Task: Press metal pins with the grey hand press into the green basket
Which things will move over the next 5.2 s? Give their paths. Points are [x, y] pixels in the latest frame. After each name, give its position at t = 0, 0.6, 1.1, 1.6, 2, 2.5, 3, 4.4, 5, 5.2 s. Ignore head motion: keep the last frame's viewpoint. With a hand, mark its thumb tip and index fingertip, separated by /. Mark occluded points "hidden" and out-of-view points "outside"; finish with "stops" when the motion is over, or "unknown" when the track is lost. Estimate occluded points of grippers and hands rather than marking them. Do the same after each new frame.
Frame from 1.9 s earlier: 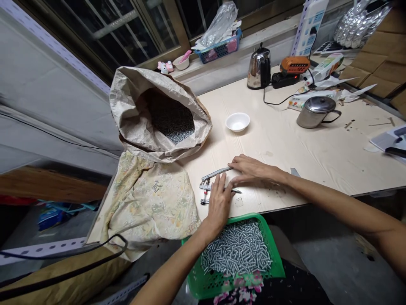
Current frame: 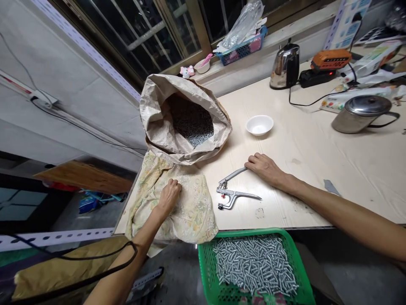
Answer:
small metal pin: hidden [222, 199] [225, 200] [225, 203] [225, 203] [221, 205] [221, 205] [224, 212] stops
left hand: [178, 188]/[181, 192] [220, 196]/[221, 200] [226, 197]/[223, 204] [231, 201]/[224, 209] [229, 201]/[221, 208] [223, 204]/[221, 207] [222, 204]/[222, 207] [229, 213]/[223, 219] [228, 212]/[222, 220] [234, 206]/[230, 198]
right hand: [251, 166]/[249, 169] [245, 194]/[245, 196] [248, 191]/[246, 197] [247, 193]/[245, 197] [249, 191]/[247, 197] [245, 193]/[243, 198] [244, 194]/[244, 200] [245, 206]/[234, 180] [245, 202]/[241, 184] [246, 202]/[242, 185]

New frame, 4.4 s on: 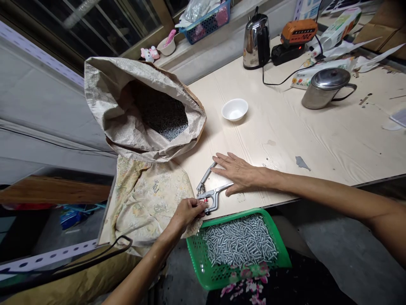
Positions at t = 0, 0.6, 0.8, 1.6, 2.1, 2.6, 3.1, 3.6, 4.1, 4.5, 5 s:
grey metal hand press: [211, 192] [211, 192] [212, 190] [208, 183] [214, 185] [215, 186] [216, 189] [214, 186] [212, 187] [213, 189] [214, 191]
small metal pin: [206, 205] [206, 206] [206, 204] [204, 197] [207, 194] hidden hidden hidden hidden hidden hidden
left hand: [211, 204]/[206, 211] [210, 203]/[206, 212] [215, 197]/[211, 190] [226, 188]/[230, 181] [209, 189]/[205, 192] [199, 194]/[200, 198] [152, 191]/[155, 196] [156, 193]/[160, 195] [205, 196]/[206, 197] [210, 196]/[208, 201] [211, 200]/[208, 205]
right hand: [226, 195]/[213, 171] [226, 191]/[221, 174] [227, 191]/[222, 175] [230, 176]/[229, 166] [229, 156]/[230, 159] [230, 157]/[230, 161] [231, 157]/[229, 161] [222, 187]/[227, 185] [227, 184]/[226, 189] [228, 184]/[228, 189] [229, 193]/[217, 164]

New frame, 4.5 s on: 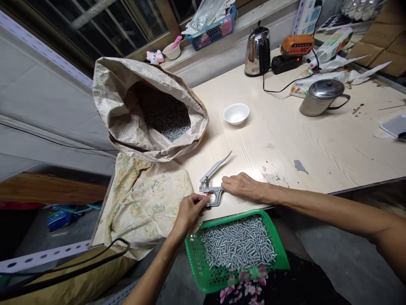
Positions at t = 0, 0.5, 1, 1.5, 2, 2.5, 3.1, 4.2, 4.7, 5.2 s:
grey metal hand press: [214, 190] [214, 192] [214, 192] [222, 184] [218, 176] [214, 187] [214, 191] stops
small metal pin: hidden hidden hidden hidden hidden hidden hidden [194, 196] [208, 199] [211, 205]
left hand: [211, 197]/[208, 202] [212, 201]/[208, 206] [211, 201]/[208, 207] [227, 189]/[226, 172] [228, 183]/[229, 177] [232, 192]/[233, 187] [204, 195]/[203, 201] [193, 194]/[194, 197] [209, 199]/[209, 202] [218, 203]/[210, 211]
right hand: [228, 185]/[228, 190] [229, 194]/[218, 165] [232, 193]/[225, 172] [232, 191]/[228, 175] [232, 182]/[230, 171] [230, 157]/[231, 161] [231, 159]/[232, 163] [224, 187]/[228, 185] [233, 185]/[232, 191] [231, 190]/[231, 191]

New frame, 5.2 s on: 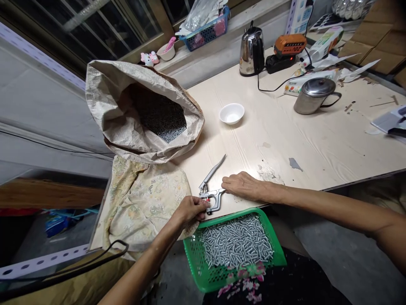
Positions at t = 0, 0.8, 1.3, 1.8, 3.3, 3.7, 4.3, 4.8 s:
small metal pin: hidden hidden hidden hidden hidden [177, 196] [203, 198] [204, 202]
left hand: [215, 203]/[208, 211] [214, 198]/[212, 192] [226, 185]/[226, 185] [231, 195]/[234, 191] [147, 194]/[147, 198] [176, 192]/[177, 196] [203, 196]/[203, 200] [208, 199]/[203, 207]
right hand: [228, 189]/[228, 191] [229, 190]/[216, 174] [229, 181]/[232, 185] [227, 164]/[229, 165] [224, 164]/[226, 165] [217, 190]/[222, 186] [227, 184]/[226, 190] [227, 185]/[227, 191]

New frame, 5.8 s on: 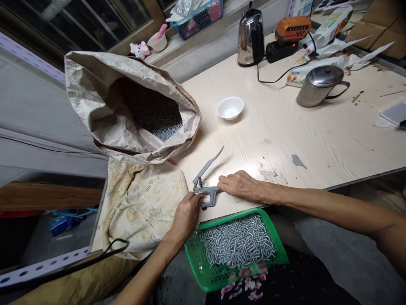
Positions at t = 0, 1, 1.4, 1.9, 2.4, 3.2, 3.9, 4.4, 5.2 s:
grey metal hand press: [208, 189] [209, 187] [211, 189] [211, 189] [217, 184] [206, 185] stops
left hand: [201, 199]/[205, 201] [208, 197]/[205, 201] [211, 200]/[205, 204] [212, 200]/[205, 204] [222, 187]/[218, 170] [229, 194]/[233, 185] [192, 197]/[195, 198] [142, 191]/[147, 196] [173, 191]/[174, 190]
right hand: [226, 183]/[225, 188] [226, 181]/[225, 186] [224, 189]/[222, 179] [228, 190]/[215, 162] [228, 187]/[225, 171] [224, 159]/[224, 161] [224, 157]/[223, 161] [222, 158]/[222, 161] [214, 181]/[219, 178]

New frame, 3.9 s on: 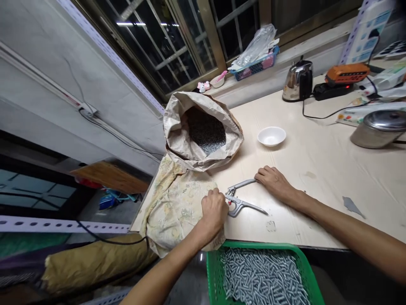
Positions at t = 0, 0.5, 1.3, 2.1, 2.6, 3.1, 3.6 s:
small metal pin: hidden hidden [209, 198] [232, 207] [232, 209] stops
left hand: [224, 207]/[226, 209] [182, 189]/[184, 195] [209, 197]/[209, 196] [234, 205]/[231, 209] [237, 208]/[231, 211] [239, 209]/[231, 213] [241, 210]/[233, 212]
right hand: [260, 178]/[258, 182] [257, 178]/[257, 182] [247, 198]/[252, 197] [258, 198]/[256, 204] [256, 198]/[254, 202] [254, 209]/[248, 180] [255, 207]/[245, 178]

